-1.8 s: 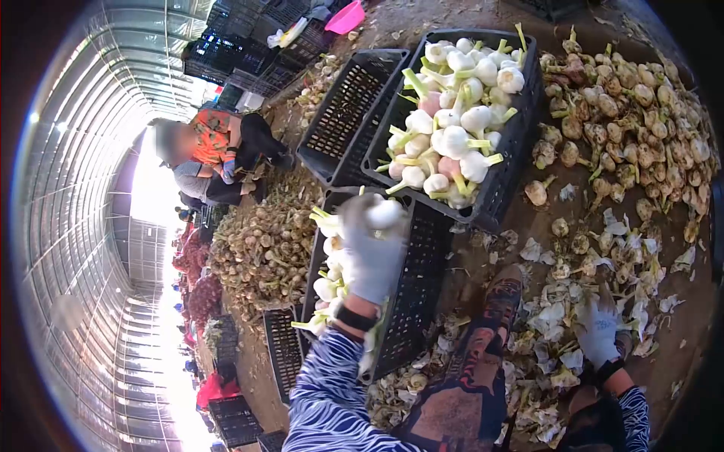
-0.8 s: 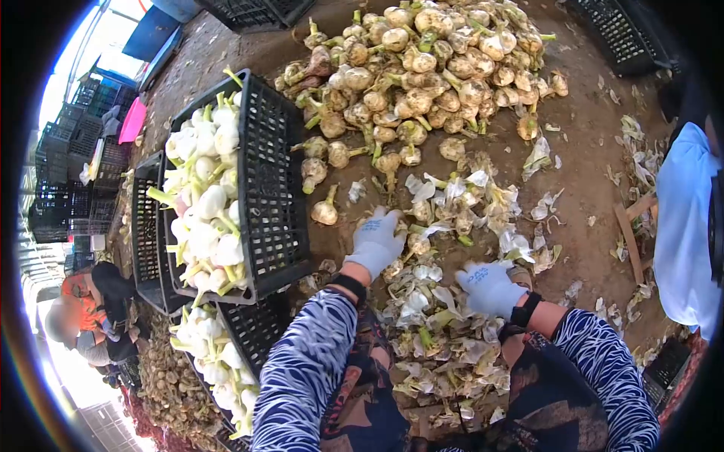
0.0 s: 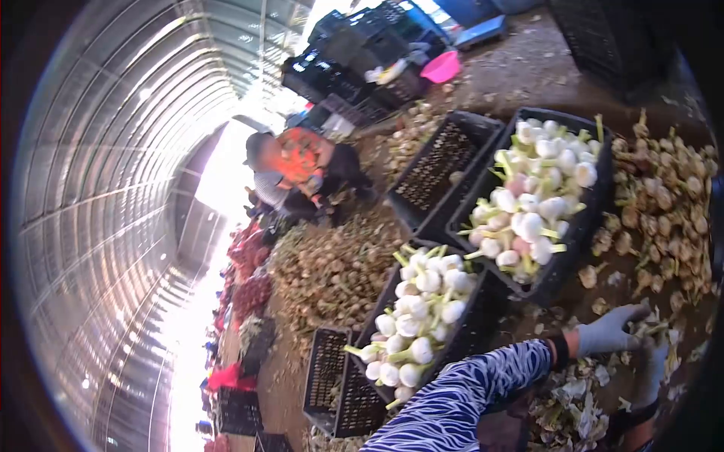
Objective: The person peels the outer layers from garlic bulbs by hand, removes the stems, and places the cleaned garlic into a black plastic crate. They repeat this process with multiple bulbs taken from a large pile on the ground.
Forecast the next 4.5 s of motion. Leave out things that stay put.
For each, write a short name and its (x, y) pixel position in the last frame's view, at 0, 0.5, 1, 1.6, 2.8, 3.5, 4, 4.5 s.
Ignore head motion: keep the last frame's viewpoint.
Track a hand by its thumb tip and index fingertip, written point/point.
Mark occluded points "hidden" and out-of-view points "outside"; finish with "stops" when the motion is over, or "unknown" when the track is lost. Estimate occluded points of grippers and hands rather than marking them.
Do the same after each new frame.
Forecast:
garlic bulb with green stem: (647, 329) (651, 329) (646, 330) (640, 334) (644, 350) (615, 342) (619, 341) (607, 329)
left hand: (632, 344)/(647, 304) (645, 344)/(652, 308) (650, 341)/(651, 308) (635, 342)/(641, 317) (638, 358)/(641, 332) (619, 323)/(638, 324) (619, 327)/(633, 331) (608, 316)/(628, 317)
right hand: (649, 335)/(648, 321) (668, 327)/(664, 312) (658, 337)/(651, 335) (636, 358)/(639, 346) (639, 369)/(645, 359) (576, 419)/(587, 413) (623, 354)/(636, 336) (574, 430)/(579, 420)

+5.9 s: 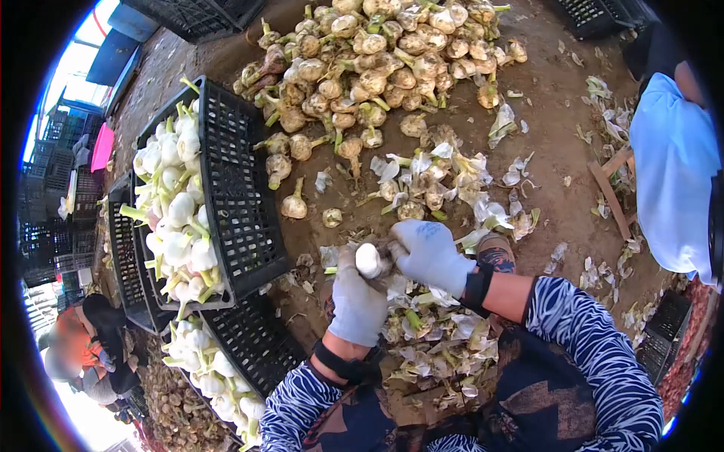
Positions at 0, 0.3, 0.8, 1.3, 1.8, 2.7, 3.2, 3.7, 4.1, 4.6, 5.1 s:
garlic bulb with green stem: (368, 260) (345, 269) (377, 269) (367, 273) (376, 273) (383, 277) (397, 279) (391, 290) (387, 277) (400, 300) (383, 276)
garlic bulb with pale stem: (411, 210) (411, 210) (388, 238) (387, 241) (394, 241) (385, 232) (387, 239) (388, 250) (387, 238) (412, 257) (397, 233)
left hand: (342, 249)/(368, 241) (331, 247)/(332, 230) (403, 251)/(377, 218) (397, 249)/(383, 220) (410, 256)/(382, 213) (349, 221)/(407, 222) (377, 233)/(389, 219) (359, 243)/(404, 247) (358, 242)/(369, 215) (420, 278)/(405, 232) (393, 251)/(375, 216)
right hand: (396, 248)/(398, 240) (429, 263)/(432, 251) (392, 222)/(394, 221) (404, 226)/(402, 232) (413, 225)/(403, 225) (408, 234)/(400, 230) (418, 247)/(410, 232) (440, 195)/(444, 174) (406, 247)/(404, 239) (440, 205)/(441, 194) (413, 244)/(419, 231)

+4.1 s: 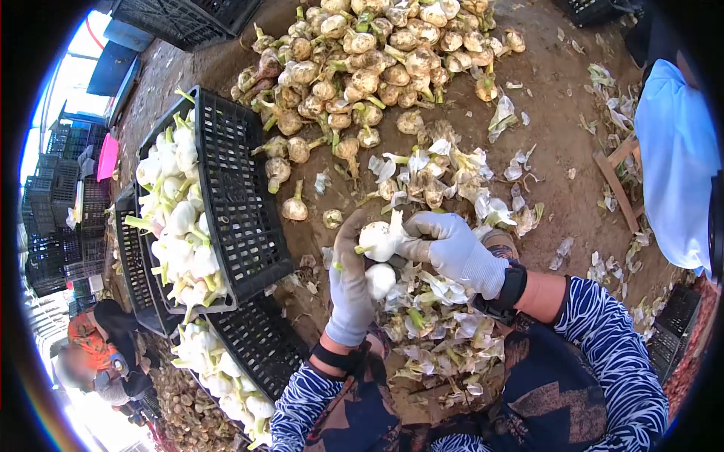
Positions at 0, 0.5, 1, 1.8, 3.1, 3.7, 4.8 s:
garlic bulb with green stem: (380, 280) (393, 302) (375, 280) (379, 285) (365, 300) (311, 283) hidden
garlic bulb with pale stem: (379, 241) (403, 259) (387, 236) (375, 248) (362, 278) (302, 252) hidden
left hand: (347, 246)/(362, 217) (411, 281)/(398, 233) (383, 254)/(367, 219) (356, 250)/(373, 224) (332, 247)/(369, 248) (255, 251)/(296, 236) (382, 292)/(376, 264)
right hand: (398, 249)/(397, 241) (437, 203)/(438, 192) (404, 247)/(411, 233) (381, 270)/(388, 224) (384, 268)/(360, 258) (405, 273)/(404, 266) (428, 284)/(439, 262)

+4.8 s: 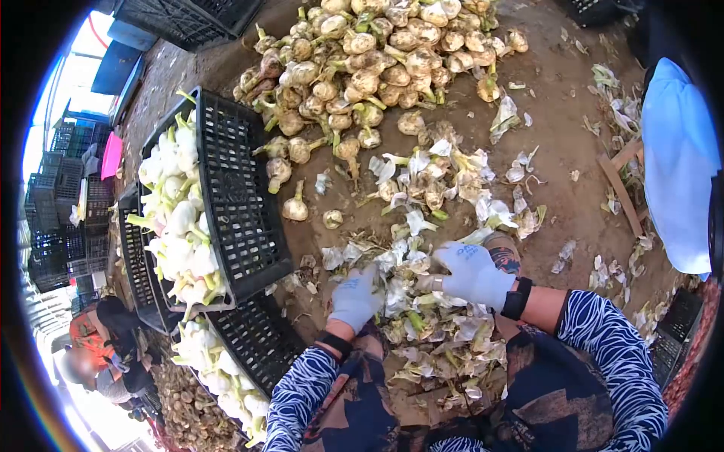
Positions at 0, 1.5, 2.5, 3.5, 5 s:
garlic bulb with green stem: hidden (359, 258) (381, 272) (327, 253) (376, 282)
left hand: (381, 293)/(375, 266) (332, 243)/(349, 225) (367, 243)/(379, 237) (312, 242)/(330, 228) (392, 271)/(374, 237)
right hand: (426, 287)/(438, 265) (388, 270)/(380, 254) (397, 276)/(380, 245) (428, 353)/(414, 351) (389, 247)/(394, 254)

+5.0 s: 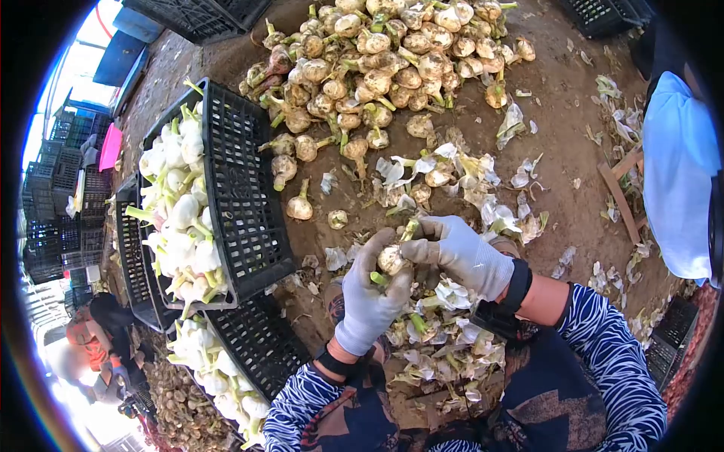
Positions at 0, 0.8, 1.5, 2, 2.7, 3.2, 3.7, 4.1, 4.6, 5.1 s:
garlic bulb with green stem: (387, 282) (377, 278) (391, 284) (400, 286) (392, 271) (385, 270) (380, 264) (383, 275) (386, 299) (392, 301)
garlic bulb with thin stem: (393, 259) (385, 251) (392, 246) (404, 250) (386, 229) (391, 233) (384, 224) (389, 240) (402, 272) (405, 269)
left hand: (404, 272)/(385, 238) (397, 259)/(374, 223) (369, 245)/(397, 228) (399, 250)/(389, 214) (380, 240)/(374, 217) (365, 227)/(398, 221) (356, 221)/(391, 217) (375, 243)/(384, 222) (388, 277)/(403, 257) (400, 276)/(406, 257)
right hand: (405, 248)/(407, 255) (410, 243)/(401, 245) (414, 237)/(411, 237) (425, 251)/(414, 249) (415, 252)/(411, 238) (436, 209)/(427, 214) (400, 239)/(403, 218) (411, 235)/(410, 227) (427, 207)/(422, 199) (431, 270)/(427, 257)

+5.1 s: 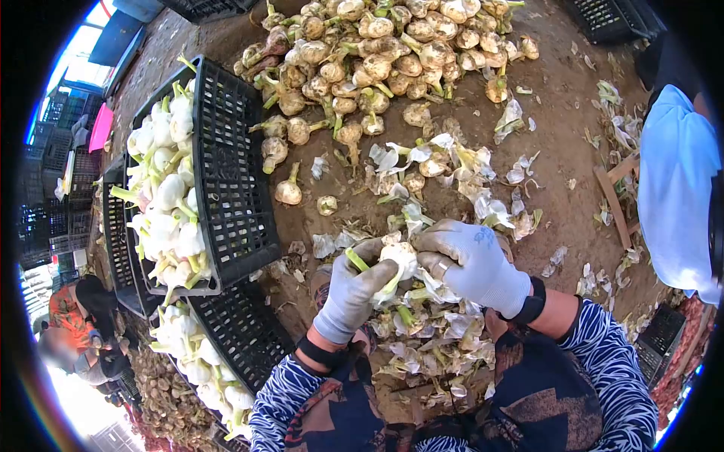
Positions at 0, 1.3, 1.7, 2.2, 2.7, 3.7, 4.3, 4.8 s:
garlic bulb with green stem: (382, 293) (381, 303) (381, 299) (382, 287) (387, 283) (376, 295) (377, 283) (383, 275)
garlic bulb with thin stem: (397, 259) (406, 281) (405, 276) (397, 255) (412, 261) (401, 286) (383, 251) (384, 241)
left hand: (393, 266)/(398, 247) (386, 279)/(405, 255) (383, 275)/(402, 252) (385, 259)/(398, 244) (409, 271)/(406, 241) (393, 286)/(399, 267) (359, 245)/(381, 223) (364, 230)/(381, 218)
right hand: (425, 261)/(421, 248) (423, 260)/(420, 260) (418, 265)/(414, 259) (425, 250)/(416, 241) (415, 217)/(415, 217) (415, 282)/(414, 279) (412, 228)/(415, 218) (386, 243)/(387, 227)

